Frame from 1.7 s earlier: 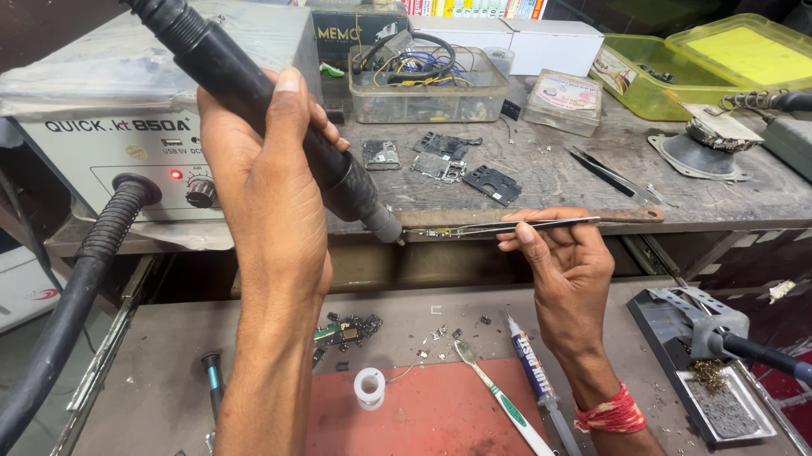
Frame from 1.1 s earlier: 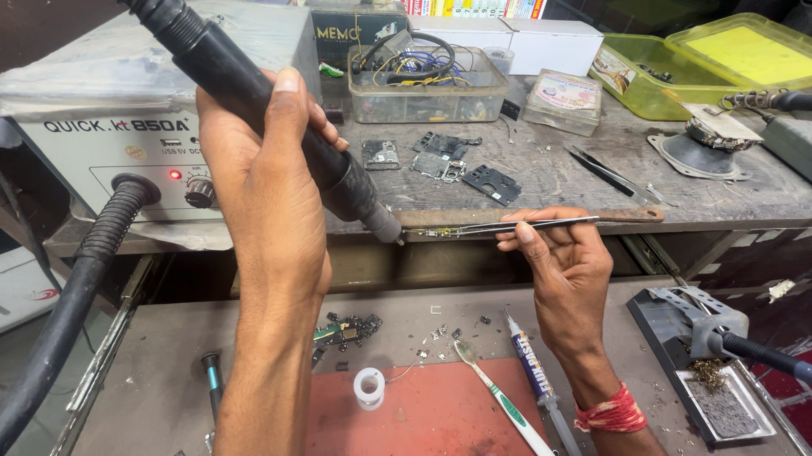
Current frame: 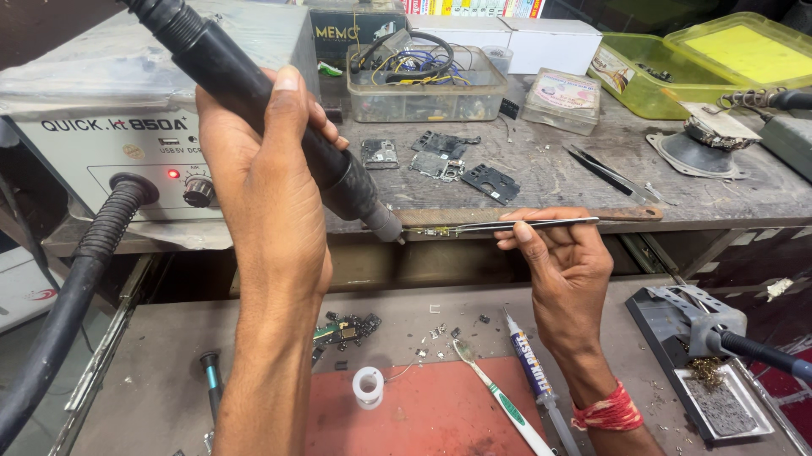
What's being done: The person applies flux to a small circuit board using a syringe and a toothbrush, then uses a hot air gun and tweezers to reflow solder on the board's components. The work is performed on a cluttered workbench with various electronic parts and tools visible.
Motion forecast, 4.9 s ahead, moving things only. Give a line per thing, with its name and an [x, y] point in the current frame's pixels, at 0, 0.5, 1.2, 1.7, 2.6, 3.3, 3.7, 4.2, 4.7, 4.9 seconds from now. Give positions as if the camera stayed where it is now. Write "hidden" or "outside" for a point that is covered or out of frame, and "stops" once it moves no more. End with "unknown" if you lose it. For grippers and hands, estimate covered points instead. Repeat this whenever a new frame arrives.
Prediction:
black hot air gun: [265, 109] [264, 108] [263, 108] [263, 108] [264, 108] [289, 106] [329, 111] [343, 114] [350, 115] [351, 116]

